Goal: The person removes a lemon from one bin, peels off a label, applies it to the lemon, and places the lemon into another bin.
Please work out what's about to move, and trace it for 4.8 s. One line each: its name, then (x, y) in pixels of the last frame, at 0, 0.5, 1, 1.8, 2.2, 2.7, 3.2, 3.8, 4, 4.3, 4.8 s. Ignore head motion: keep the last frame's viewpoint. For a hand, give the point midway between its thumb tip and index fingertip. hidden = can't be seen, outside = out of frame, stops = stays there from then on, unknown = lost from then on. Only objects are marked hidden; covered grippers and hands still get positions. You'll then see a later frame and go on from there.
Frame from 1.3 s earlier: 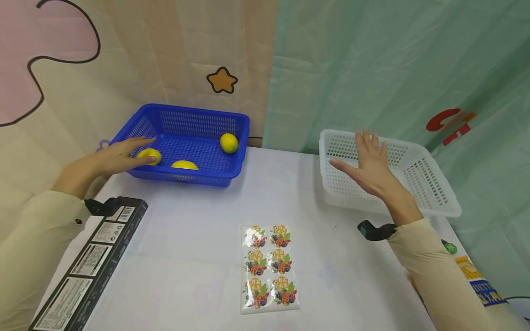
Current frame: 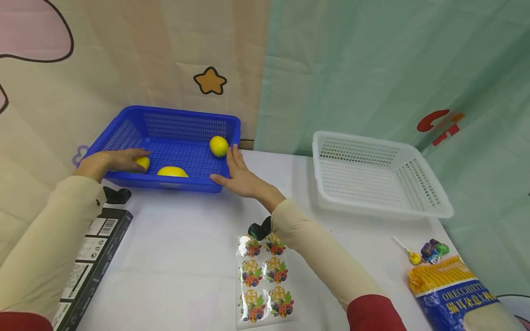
yellow lemon: (141, 164) (143, 161) (148, 155) (193, 140) (245, 161) (271, 184) (271, 200) (272, 200) (272, 204) stops
sheet of fruit stickers: (264, 279) (264, 279) (264, 279) (264, 279) (264, 279) (264, 279) (264, 279) (264, 279) (264, 277) (266, 271) (272, 259)
fruit-print sticker: (250, 246) (250, 246) (250, 246) (250, 246) (250, 246) (250, 246) (250, 246) (250, 246) (250, 246) (252, 239) (258, 229)
fruit-print sticker: (276, 245) (276, 245) (276, 245) (276, 245) (276, 245) (276, 245) (276, 245) (276, 245) (275, 241) (278, 239) (288, 228)
left hand: (142, 162) (142, 159) (142, 152) (188, 140) (242, 159) (271, 181) (271, 197) (271, 201) stops
right hand: (218, 162) (218, 161) (218, 161) (231, 161) (251, 166) (272, 183) (273, 199) (283, 223) (273, 240) (277, 240) (289, 235)

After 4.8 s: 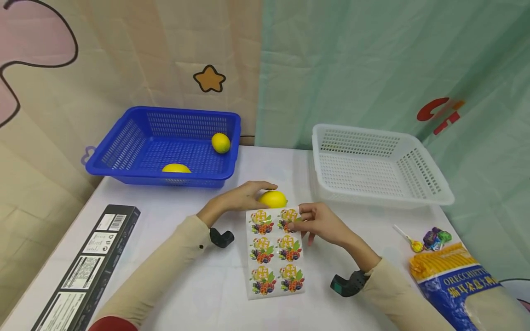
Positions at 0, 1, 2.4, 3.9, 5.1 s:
yellow lemon: (273, 200) hidden (274, 202) (268, 210) (270, 209)
sheet of fruit stickers: (275, 251) (289, 235) (269, 288) stops
fruit-print sticker: (261, 222) (274, 204) (270, 200) (269, 209) (272, 208)
fruit-print sticker: (289, 221) (307, 203) (279, 256) stops
right hand: (290, 228) (306, 210) (275, 202) (261, 210) (261, 209)

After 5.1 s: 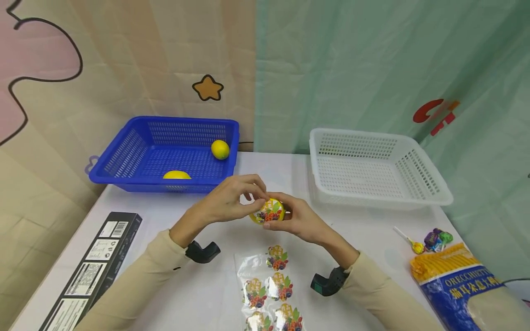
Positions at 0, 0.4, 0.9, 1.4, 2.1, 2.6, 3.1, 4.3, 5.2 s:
yellow lemon: (268, 211) (271, 208) (273, 202) (277, 198) (288, 199) (278, 194) (279, 190) (343, 181) (341, 187)
fruit-print sticker: (270, 211) (273, 206) (276, 200) (281, 196) (289, 197) (280, 193) (282, 189) (346, 181) (343, 186)
left hand: (263, 205) (270, 201) (277, 204) (282, 199) (287, 197) (279, 194) (280, 190) (349, 183) (342, 185)
right hand: (260, 212) (263, 209) (268, 204) (274, 198) (288, 197) (379, 177) (447, 182) stops

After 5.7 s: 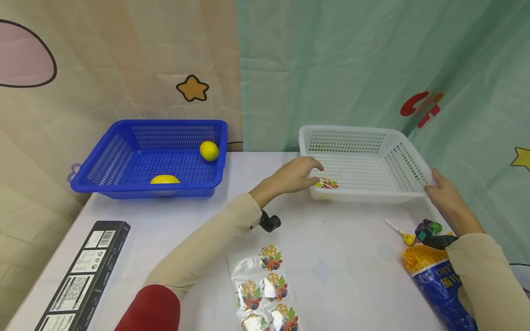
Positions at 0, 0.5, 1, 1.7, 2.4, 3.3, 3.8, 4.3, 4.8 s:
yellow lemon: (165, 180) (165, 180) (165, 180) (167, 180) (174, 177) (183, 158) (226, 173) (255, 190) (258, 203)
left hand: (320, 175) (258, 168) (179, 163) (160, 179) (171, 177) (181, 157) (225, 173) (255, 189) (258, 204)

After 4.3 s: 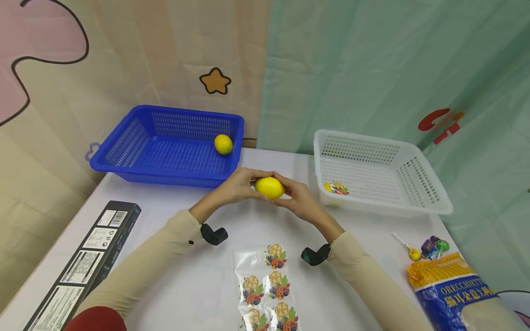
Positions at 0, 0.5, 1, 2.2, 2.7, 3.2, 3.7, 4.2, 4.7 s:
yellow lemon: (269, 188) (270, 201) (272, 206) (266, 223) stops
sheet of fruit stickers: (266, 288) (266, 288) (266, 288) (268, 260) (267, 253) (271, 257) (258, 295) stops
fruit-print sticker: (276, 257) (276, 257) (276, 257) (279, 226) (276, 219) (279, 221) (279, 206) (277, 205) (274, 206)
left hand: (268, 187) (268, 202) (270, 206) (274, 202) (277, 211) (278, 210) (274, 201) (273, 201) (270, 202)
right hand: (269, 187) (269, 201) (287, 216) (281, 233) (280, 226) (282, 237) (269, 273) (282, 235) (262, 223)

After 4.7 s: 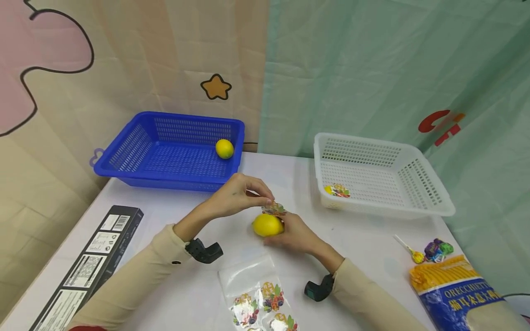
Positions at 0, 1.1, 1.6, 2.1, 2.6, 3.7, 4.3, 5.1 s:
yellow lemon: (267, 224) (276, 218) (277, 221) (277, 222) (277, 223) (288, 216) (296, 208) (294, 204)
fruit-print sticker: (274, 209) (271, 218) (273, 221) (273, 223) (273, 223) (282, 213) (293, 207) (293, 203)
left hand: (270, 204) (272, 211) (271, 212) (272, 212) (273, 216) (285, 214) (293, 207) (292, 204)
right hand: (262, 226) (266, 219) (265, 222) (265, 224) (266, 224) (277, 216) (288, 206) (435, 185)

